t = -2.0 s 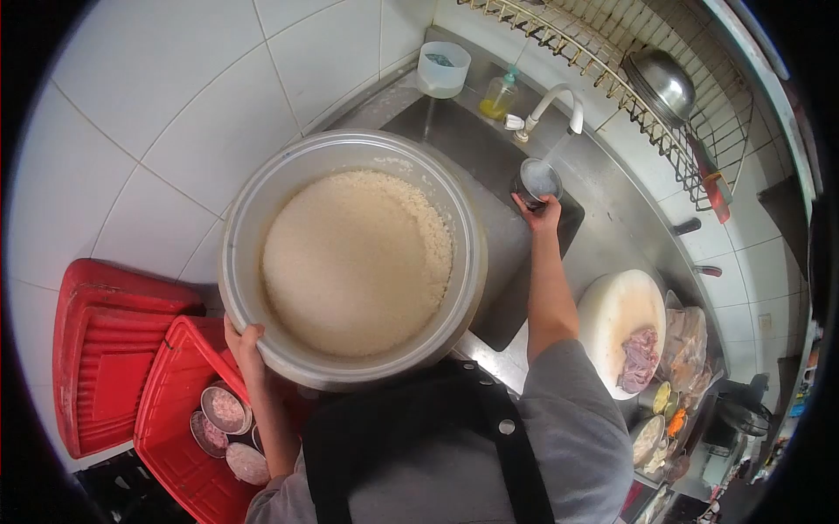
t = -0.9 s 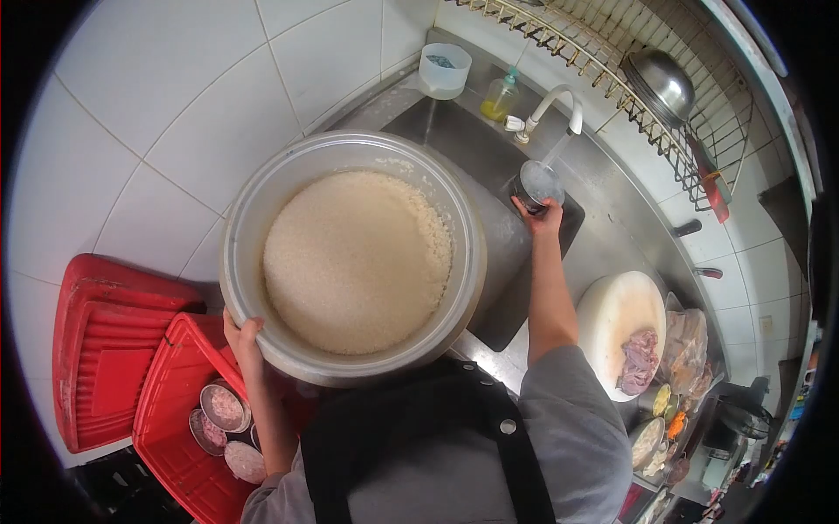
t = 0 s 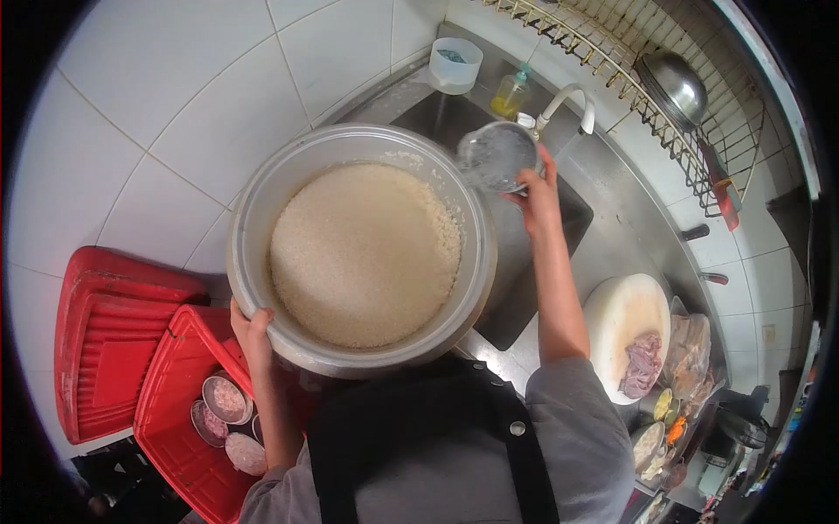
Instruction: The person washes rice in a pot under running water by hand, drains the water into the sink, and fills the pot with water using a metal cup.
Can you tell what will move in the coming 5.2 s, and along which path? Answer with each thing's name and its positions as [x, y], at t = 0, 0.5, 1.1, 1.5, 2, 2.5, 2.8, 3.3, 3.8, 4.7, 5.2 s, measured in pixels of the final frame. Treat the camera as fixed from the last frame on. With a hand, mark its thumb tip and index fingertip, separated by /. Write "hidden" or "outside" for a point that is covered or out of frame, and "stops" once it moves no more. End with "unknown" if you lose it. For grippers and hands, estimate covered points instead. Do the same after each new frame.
small metal cup: [499, 157] [513, 140] [539, 183] [542, 176] [540, 178] [539, 178] [539, 179] [541, 182] [541, 184] [456, 169] [538, 167]
right hand: [522, 172]/[533, 152] [513, 159]/[540, 128] [543, 192]/[536, 189] [543, 187]/[540, 185] [541, 186]/[535, 182] [542, 189]/[539, 181] [542, 191]/[541, 183] [544, 193]/[542, 185] [545, 195]/[543, 187] [463, 205]/[472, 155] [544, 176]/[556, 172]

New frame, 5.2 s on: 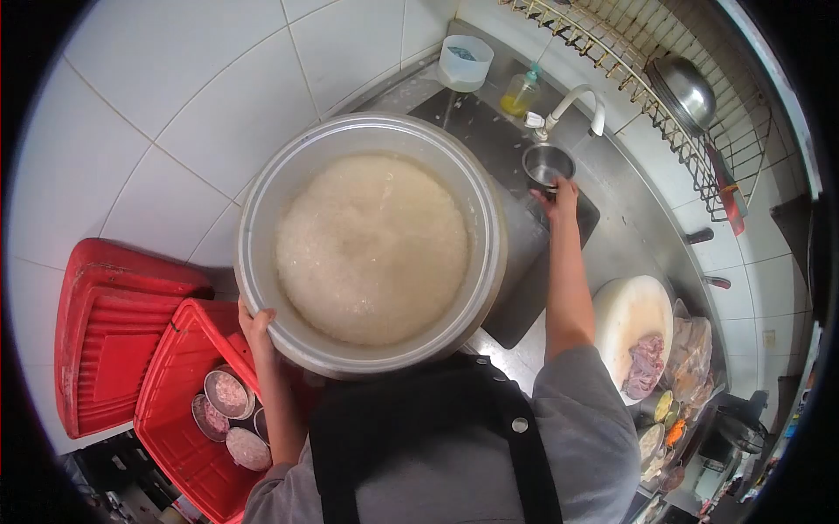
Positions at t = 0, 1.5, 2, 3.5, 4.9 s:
small metal cup: [548, 166] [544, 180] [545, 183] [556, 177] [560, 179]
left hand: [268, 308]/[259, 283] [283, 290]/[270, 266] [289, 281]/[277, 258] [275, 304]/[266, 280] [276, 301]/[266, 277]
right hand: [554, 176]/[566, 173] [548, 189]/[542, 186] [551, 190]/[545, 187] [561, 190]/[559, 179] [560, 185]/[559, 182]

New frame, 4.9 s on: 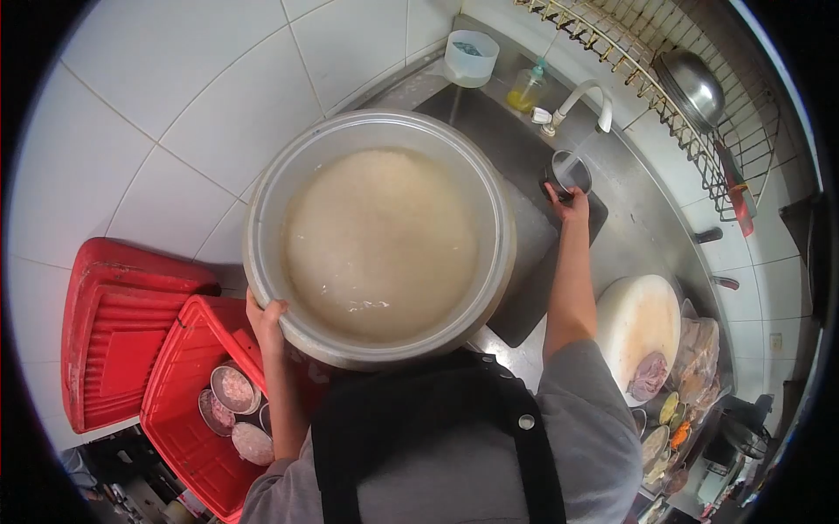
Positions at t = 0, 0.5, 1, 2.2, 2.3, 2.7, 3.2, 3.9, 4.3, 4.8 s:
small metal cup: [568, 176] [566, 174] [562, 177] [565, 178] [566, 178] [568, 176] [569, 173] [498, 155] [562, 180] [553, 191]
right hand: [568, 182]/[566, 179] [566, 181]/[563, 177] [562, 185]/[562, 181] [565, 188]/[563, 180] [566, 189]/[564, 183] [567, 189]/[567, 182] [569, 185]/[572, 175] [517, 188]/[511, 157] [563, 185]/[559, 180] [556, 192]/[551, 192]

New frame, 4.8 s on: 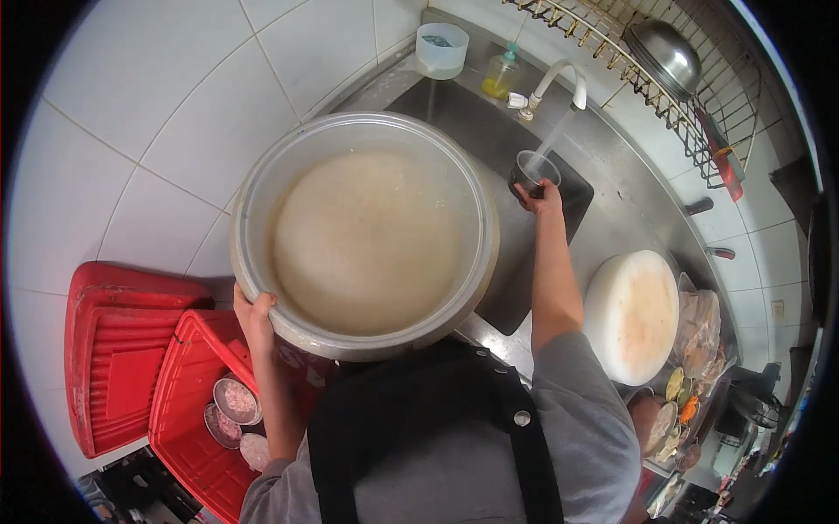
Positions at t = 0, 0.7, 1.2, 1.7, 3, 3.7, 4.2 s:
small metal cup: [535, 174] [541, 164] [541, 162] [545, 162] [536, 149] [491, 90] [551, 72]
right hand: [538, 174]/[533, 176] [541, 173]/[538, 168] [542, 173]/[541, 166] [546, 174]/[545, 166] [546, 168]/[544, 161] [482, 132]/[473, 93] [531, 49]/[539, 35]

